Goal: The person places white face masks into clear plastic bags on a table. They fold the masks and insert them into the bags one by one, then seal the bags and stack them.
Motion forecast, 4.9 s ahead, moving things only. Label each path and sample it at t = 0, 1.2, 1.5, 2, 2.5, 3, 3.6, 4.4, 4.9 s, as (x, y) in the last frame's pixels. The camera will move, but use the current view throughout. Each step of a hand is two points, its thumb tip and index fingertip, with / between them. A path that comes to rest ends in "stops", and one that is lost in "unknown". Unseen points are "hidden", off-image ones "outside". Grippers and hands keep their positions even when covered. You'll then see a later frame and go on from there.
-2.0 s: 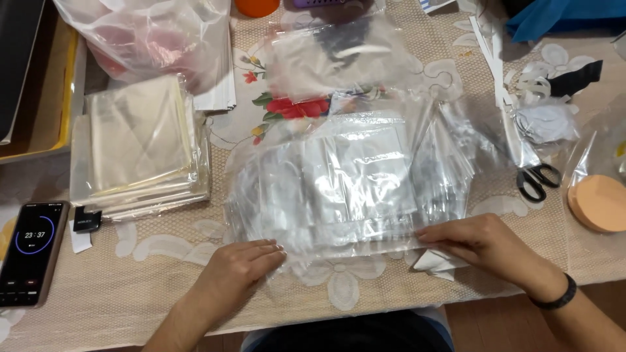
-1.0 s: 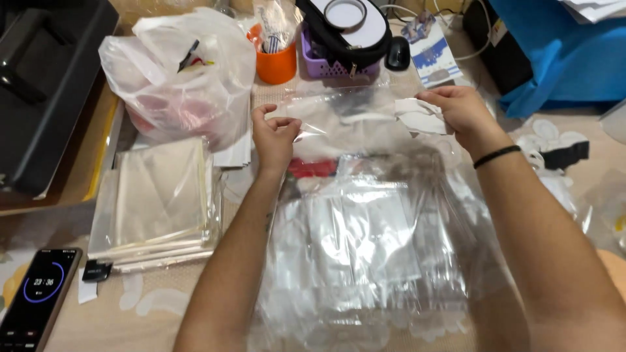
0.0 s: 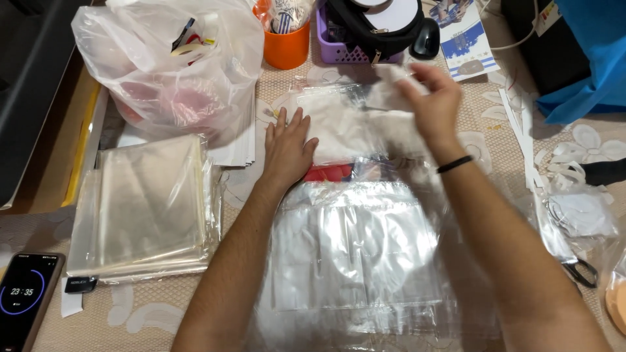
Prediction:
white wiping cloth: (393, 86) (355, 110) (414, 83) (427, 123) (320, 110) (446, 84) (531, 212) (409, 257) (351, 285)
left hand: (314, 139)/(308, 117) (324, 146)/(312, 118) (323, 144)/(312, 118) (318, 144)/(311, 117) (319, 149)/(294, 104) (320, 144)/(297, 103) (311, 114)/(279, 91) (282, 332)/(279, 281) outside/(292, 306)
right hand: (399, 82)/(406, 69) (356, 141)/(344, 120) (424, 117)/(411, 93) (427, 166)/(414, 134) (321, 139)/(308, 116) (456, 107)/(447, 81) (539, 265)/(548, 219) (445, 310)/(418, 268) (363, 336)/(352, 299)

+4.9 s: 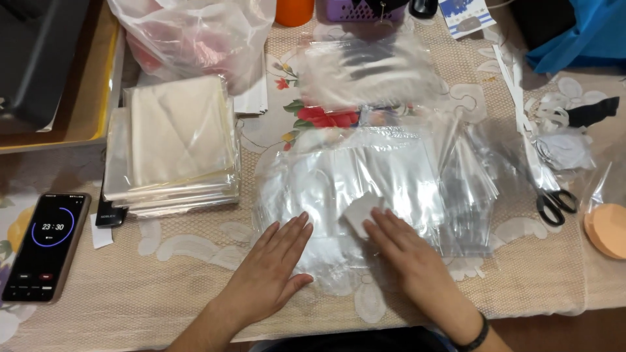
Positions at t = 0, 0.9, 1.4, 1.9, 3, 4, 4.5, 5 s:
white wiping cloth: (363, 212) (320, 176) (367, 171) (467, 180) (450, 121) (578, 101) (519, 101) (344, 70)
clear plastic bag: (342, 200) (342, 200) (342, 200) (342, 200) (360, 194) (400, 62) (379, 70) (376, 71)
left hand: (313, 277)/(312, 227) (315, 254)/(316, 210) (312, 254)/(314, 209) (315, 254)/(315, 206) (305, 252)/(339, 232) (349, 49)/(349, 52) (330, 65)/(312, 50) (344, 95)/(335, 73)
right hand: (374, 257)/(364, 222) (341, 210)/(315, 184) (389, 186)/(368, 184) (473, 227)/(453, 183) (471, 146)/(467, 118) (566, 135)/(615, 116) (514, 129)/(532, 102) (351, 99)/(335, 75)

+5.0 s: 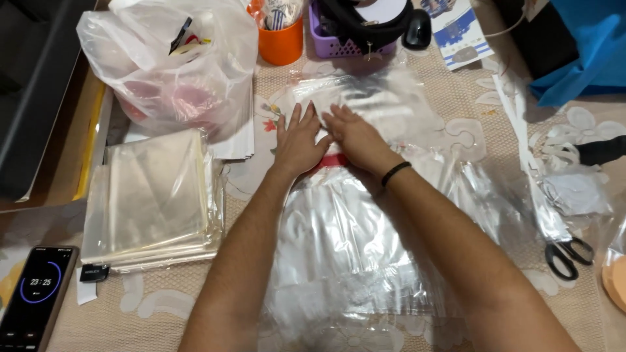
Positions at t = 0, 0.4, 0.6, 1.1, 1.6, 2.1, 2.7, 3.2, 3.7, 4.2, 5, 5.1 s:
white wiping cloth: (333, 110) (429, 65) (325, 104) (440, 78) (458, 109) (448, 111) (329, 77) (493, 192) (325, 235) (437, 220) (369, 195) (289, 244)
left hand: (331, 136)/(323, 113) (333, 138)/(319, 110) (332, 139)/(312, 102) (333, 138)/(310, 100) (334, 137)/(310, 101) (335, 140)/(307, 98) (332, 136)/(299, 94) (331, 110)/(298, 86) (310, 277)/(298, 241) (300, 284)/(293, 237) (278, 281)/(291, 277) (280, 282)/(289, 283)
right hand: (340, 137)/(323, 115) (423, 89)/(419, 80) (339, 121)/(325, 104) (435, 91)/(437, 82) (455, 135)/(446, 109) (450, 137)/(434, 115) (362, 107)/(334, 79) (509, 240)/(503, 205) (370, 287)/(334, 247) (452, 266)/(427, 231) (375, 240)/(364, 203) (334, 264)/(298, 243)

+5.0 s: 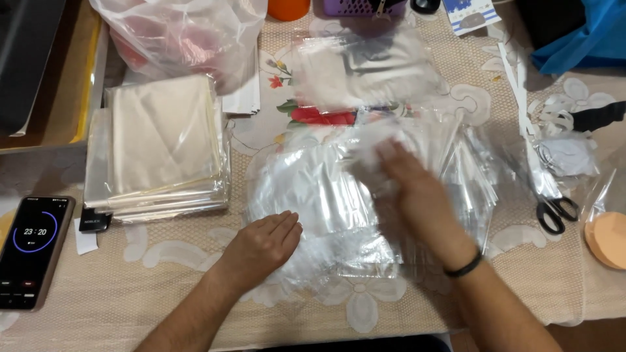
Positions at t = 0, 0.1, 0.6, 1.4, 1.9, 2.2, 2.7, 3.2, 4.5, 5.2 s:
white wiping cloth: (377, 149) (297, 196) (329, 163) (559, 79) (594, 87) (562, 88) (512, 95) (319, 54) (474, 97) (460, 188)
clear plastic bag: (333, 196) (333, 196) (333, 196) (385, 158) (392, 60) (363, 73) stops
left hand: (283, 235)/(297, 229) (286, 234)/(296, 234) (278, 241)/(294, 240) (341, 144)/(345, 138) (345, 23)/(344, 28) (312, 35)/(313, 38) (305, 47)/(293, 27) (325, 94)/(319, 80) (337, 75)/(315, 45) (305, 255)/(309, 225)
right hand: (380, 193)/(372, 155) (340, 216)/(306, 193) (363, 187)/(331, 164) (559, 120)/(570, 84) (597, 123)/(619, 96) (571, 125)/(588, 95) (519, 126)/(523, 95) (322, 81)/(313, 62) (490, 131)/(487, 94) (480, 194)/(473, 179)

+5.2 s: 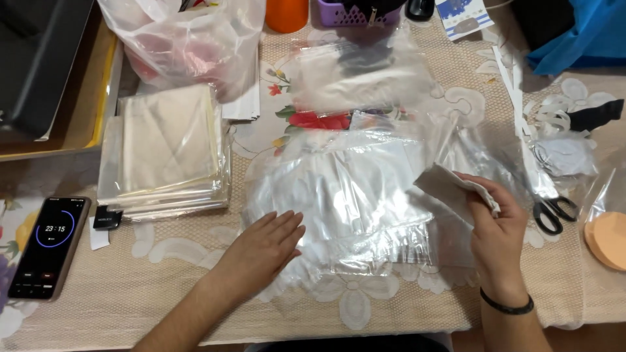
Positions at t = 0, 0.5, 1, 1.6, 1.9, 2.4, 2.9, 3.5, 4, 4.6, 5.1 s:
white wiping cloth: (452, 190) (469, 246) (292, 217) (357, 233) (343, 211) (295, 211) (287, 192) (314, 188) (323, 199) (355, 208) (438, 182)
left hand: (301, 255)/(306, 226) (283, 264)/(308, 243) (290, 239)/(291, 256) (288, 254)/(298, 251) (294, 259)/(304, 255) (293, 273)/(304, 272) (289, 276)/(306, 268) (308, 252)/(289, 202) (304, 252)/(291, 200) (302, 254)/(289, 200) (308, 259)/(282, 192)
right hand: (472, 195)/(464, 180) (438, 232)/(450, 250) (326, 250)/(319, 232) (336, 240)/(344, 215) (353, 212)/(345, 208) (316, 246)/(292, 227) (298, 206)/(289, 196) (321, 213)/(298, 199) (341, 223)/(314, 208) (359, 229)/(359, 202) (431, 217)/(414, 187)

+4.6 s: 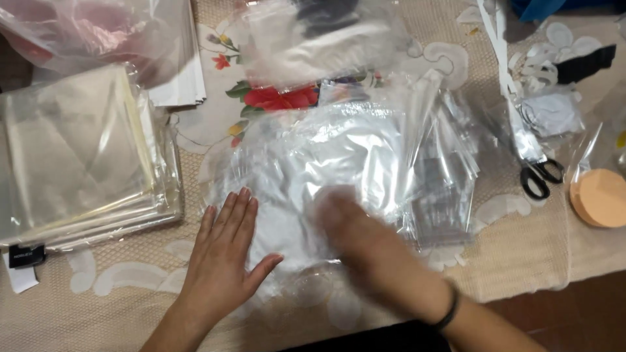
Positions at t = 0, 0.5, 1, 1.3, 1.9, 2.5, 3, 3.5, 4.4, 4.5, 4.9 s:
white wiping cloth: (333, 203) (422, 162) (285, 243) (349, 291) (360, 241) (455, 89) (388, 21) (284, 30) (297, 14) outside (324, 33)
clear plastic bag: (303, 200) (303, 200) (303, 200) (303, 200) (320, 195) (346, 58) (318, 40) (327, 34) stops
left hand: (279, 260)/(254, 202) (287, 265)/(244, 195) (293, 284)/(232, 194) (289, 282)/(268, 208) (283, 229)/(285, 223) (258, 37)/(261, 30) (259, 34)/(257, 31) (278, 59)/(263, 29) (286, 59)/(243, 8) (287, 58)/(243, 9) (287, 61)/(247, 11)
right hand: (340, 228)/(336, 194) (418, 202)/(396, 170) (300, 280)/(268, 264) (372, 289)/(337, 279) (346, 251)/(338, 209) (431, 53)/(438, 36) outside (288, 33)/(282, 27) (305, 63)/(280, 15) (335, 43)/(315, 3) (343, 57)/(324, 35)

